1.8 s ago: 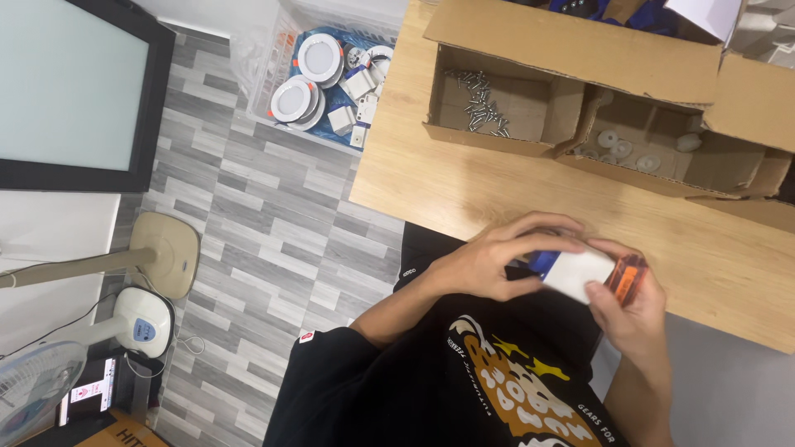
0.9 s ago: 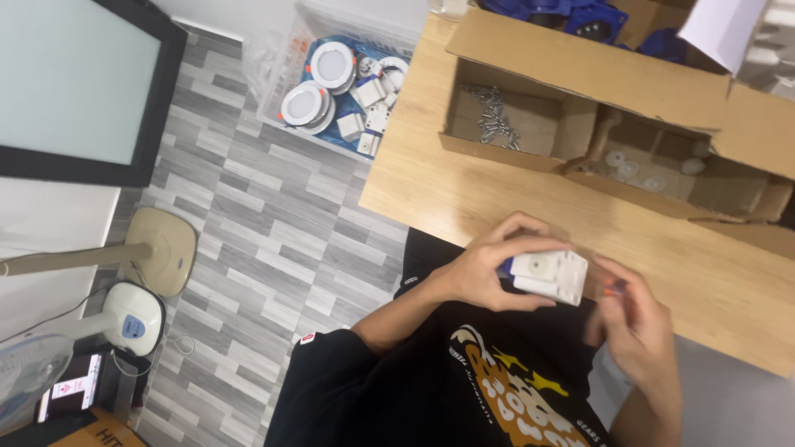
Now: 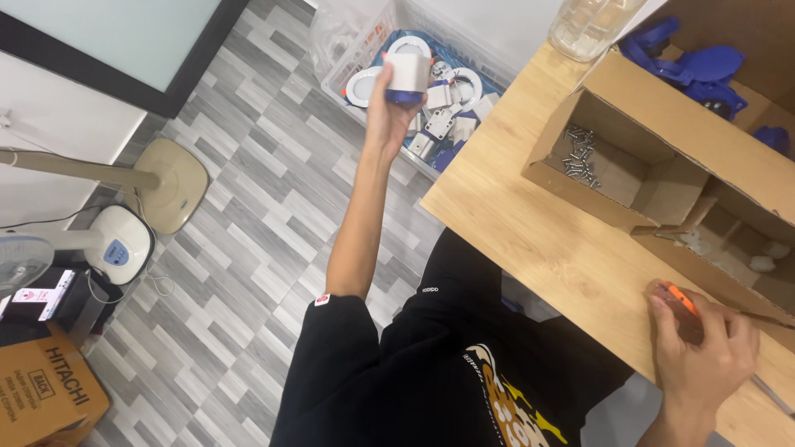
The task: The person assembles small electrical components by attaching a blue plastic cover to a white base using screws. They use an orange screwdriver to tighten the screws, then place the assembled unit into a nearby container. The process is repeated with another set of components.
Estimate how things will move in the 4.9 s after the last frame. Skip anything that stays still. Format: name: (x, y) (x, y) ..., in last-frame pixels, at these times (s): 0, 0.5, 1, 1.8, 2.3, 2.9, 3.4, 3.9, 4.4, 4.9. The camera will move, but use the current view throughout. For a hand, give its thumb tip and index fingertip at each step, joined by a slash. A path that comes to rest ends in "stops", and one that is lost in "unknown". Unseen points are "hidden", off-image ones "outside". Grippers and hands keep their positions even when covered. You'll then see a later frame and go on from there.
assembled white and blue socket unit: (406, 78) (441, 108) (498, 106) hidden hidden hidden hidden hidden hidden hidden
orange screwdriver: (708, 330) (711, 335) (709, 335) (717, 339) (719, 338) stops
blue plastic socket cover: hidden hidden hidden hidden hidden hidden hidden outside (686, 315) (662, 326)
left hand: (391, 66)/(404, 61) (435, 102)/(438, 105) (501, 19)/(501, 15) (750, 104)/(747, 103) (748, 125)/(715, 116) (728, 129)/(715, 125) (737, 129)/(765, 115) outside (671, 330)/(680, 331) (661, 350)/(660, 352)
right hand: (663, 292)/(688, 299) (650, 291)/(678, 295) (661, 299)/(689, 297) (682, 311)/(714, 310) (691, 314)/(715, 309) (704, 318)/(722, 315) outside outside outside outside

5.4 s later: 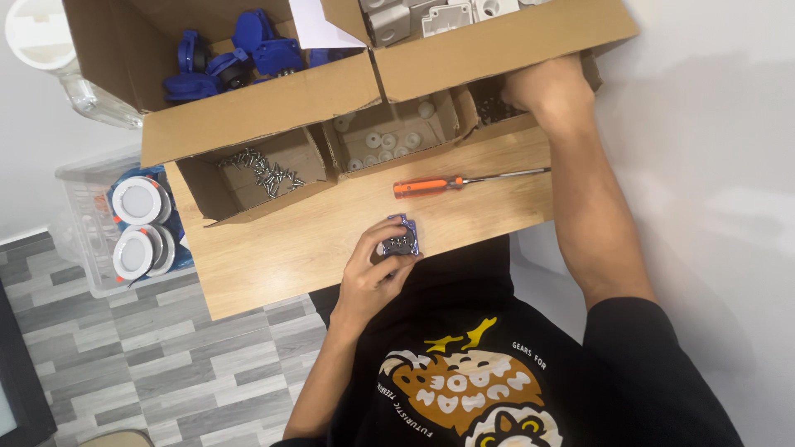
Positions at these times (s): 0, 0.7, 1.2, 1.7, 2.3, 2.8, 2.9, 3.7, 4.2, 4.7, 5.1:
blue plastic socket cover: (399, 237) (392, 238) (381, 239) (383, 238) (391, 235) stops
black rubber gasket: hidden (508, 153) (407, 220) (389, 244) (391, 238) (408, 233) (404, 234) (391, 233) stops
left hand: (421, 254)/(414, 259) (409, 265)/(395, 255) (390, 248)/(364, 222) (365, 244)/(364, 223) (374, 231)/(375, 212) (399, 259)/(382, 213) (402, 257)/(380, 211) (387, 248)/(390, 251) stops
right hand: (526, 89)/(524, 80) (541, 133)/(560, 138) (429, 214)/(451, 214) (417, 248)/(419, 242) (404, 244)/(404, 250) (421, 242)/(424, 244) (416, 243)/(420, 245) (407, 241)/(407, 242) stops

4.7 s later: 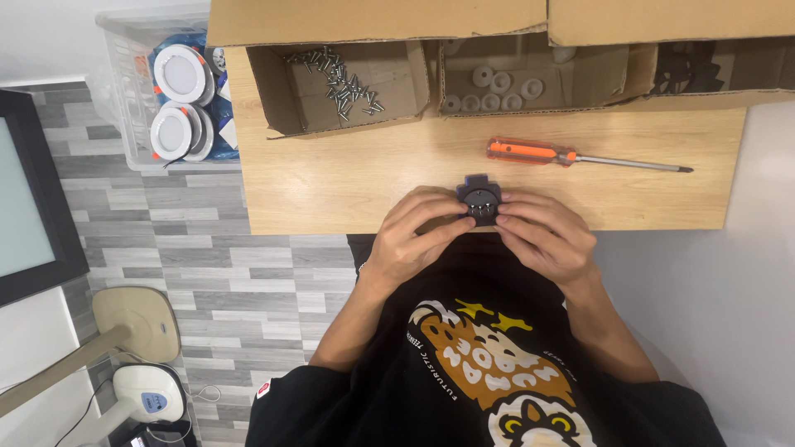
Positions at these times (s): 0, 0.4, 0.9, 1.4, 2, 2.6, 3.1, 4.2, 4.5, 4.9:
blue plastic socket cover: (479, 201) (479, 201) (480, 202) (480, 202) (478, 201) (478, 204) (479, 211) (462, 236) (446, 234) (409, 224)
black rubber gasket: (479, 202) (479, 202) (480, 203) (480, 204) (478, 204) (478, 206) (478, 215) (464, 237) (453, 235) (416, 224)
left hand: (471, 220)/(476, 223) (472, 220)/(475, 223) (470, 219)/(475, 222) (461, 220)/(466, 228) (475, 236)/(471, 202) (475, 226)/(471, 180) (476, 231)/(471, 193) (466, 260)/(447, 211) (456, 263)/(440, 207) (418, 253)/(401, 189)
right hand: (494, 214)/(494, 216) (492, 214)/(494, 214) (492, 213)/(492, 213) (492, 219)/(493, 224) (492, 222)/(493, 222) (490, 226)/(490, 224) (499, 207)/(494, 199) outside outside (618, 58)/(662, 51)

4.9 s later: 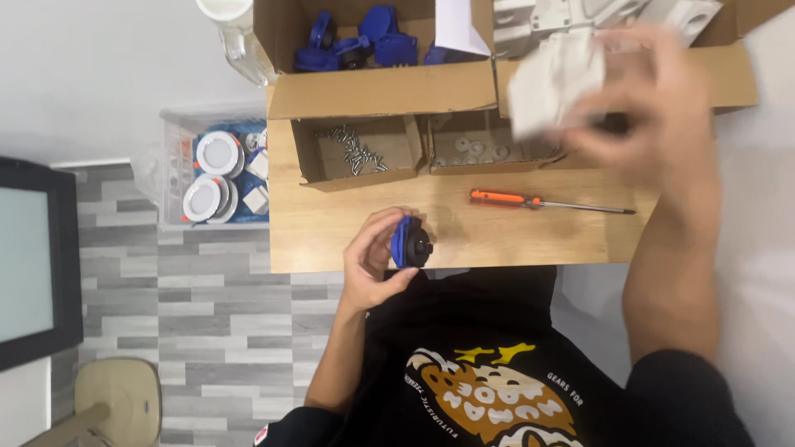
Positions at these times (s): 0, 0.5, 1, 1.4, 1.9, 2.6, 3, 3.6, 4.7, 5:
blue plastic socket cover: (409, 243) (438, 239) (454, 244) (454, 242) (453, 240) (453, 240) (449, 234) (447, 230) (447, 234) (455, 238)
white plastic base: (555, 84) (461, 239) (462, 244) (456, 240) (454, 239) (450, 242) (447, 236) (445, 232) (451, 232) (458, 234)
small white round grommet: hidden hidden hidden hidden hidden hidden (465, 145) (484, 174) (484, 229) (487, 235)
left hand: (416, 269)/(402, 215) (452, 271)/(433, 215) (466, 269)/(459, 226) (473, 265)/(464, 228) (473, 260)/(464, 231) (460, 257)/(459, 233) (427, 238)/(447, 232) (462, 246)/(454, 225) (454, 253)/(453, 226) (461, 256)/(461, 235)
right hand: (550, 122)/(574, 116) (452, 258)/(474, 219) (452, 262)/(474, 222) (452, 263)/(474, 222) (459, 269)/(470, 218) (450, 131)/(476, 158) (478, 139)/(457, 141) (488, 182)/(483, 174) (486, 234)/(483, 222) (486, 236)/(483, 227)

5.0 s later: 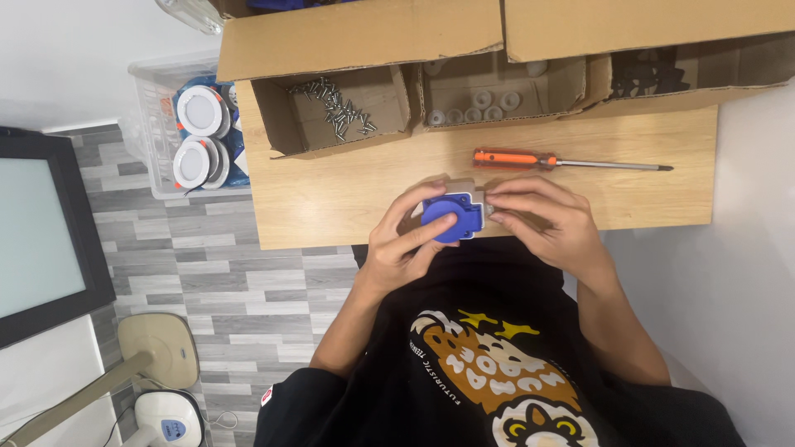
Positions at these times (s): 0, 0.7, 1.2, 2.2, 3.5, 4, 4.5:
orange screwdriver: (548, 161) (548, 161) (548, 161) (548, 161) (548, 164) (597, 176) (570, 133)
blue plastic socket cover: (451, 217) (468, 245) (465, 256) (479, 250) (461, 222) (453, 211) (454, 210)
white plastic base: (455, 214) (465, 212) (469, 221) (478, 219) (449, 202) (440, 206) (443, 208)
small white round grommet: (489, 210) (499, 218) (504, 227) (514, 217) hidden hidden hidden
left hand: (459, 237)/(457, 216) (464, 254)/(481, 261) (461, 259)/(474, 273) (472, 267)/(452, 187) (456, 233)/(436, 191) (445, 222)/(431, 186) (445, 221)/(430, 183)
right hand: (489, 211)/(485, 202) (500, 206)/(493, 213) (505, 240)/(503, 222) (477, 265)/(493, 187) (510, 191)/(523, 149) (557, 177)/(565, 154) (612, 152)/(592, 115)

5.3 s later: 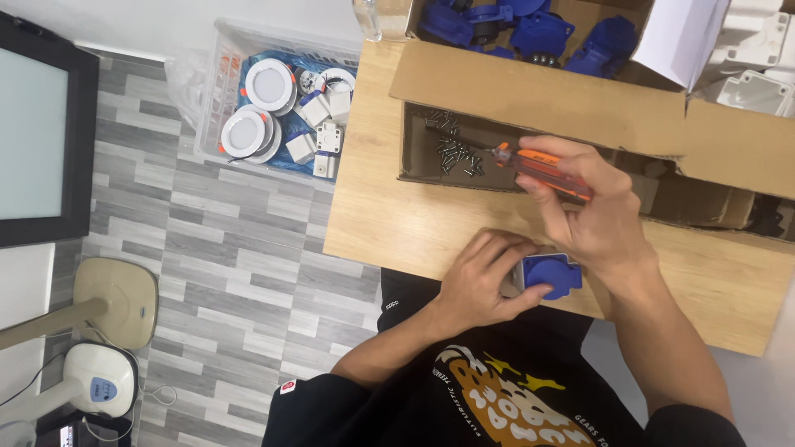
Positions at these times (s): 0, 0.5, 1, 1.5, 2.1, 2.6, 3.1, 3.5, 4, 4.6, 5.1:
orange screwdriver: (509, 155) (612, 202) (707, 280) (719, 304) (716, 299) (735, 295) (737, 342) (709, 347) (671, 334) (678, 346) (666, 345)
blue plastic socket cover: (551, 276) (552, 284) (552, 284) (552, 284) (552, 284) (552, 284) (553, 292) stops
white plastic base: (535, 271) (543, 281) (543, 281) (543, 281) (543, 281) (543, 281) (533, 294) stops
small metal screw: hidden (471, 162) (516, 213) (522, 247) (518, 255) (532, 273) (596, 319) (620, 338) (619, 332) (637, 339) (625, 328)
left hand: (554, 290)/(536, 249) (523, 287)/(520, 248) (508, 231)/(494, 204) (513, 240)/(520, 235) (509, 255)/(506, 247) (524, 276)/(525, 280) (559, 321)/(585, 285) (541, 313)/(581, 283) (557, 321)/(580, 281) stops
right hand: (528, 181)/(552, 173) (665, 230)/(744, 225) (783, 330)/outside outside outside outside outside (750, 375)/outside (665, 337)/outside (692, 373)/(794, 363) (611, 366)/(740, 340)

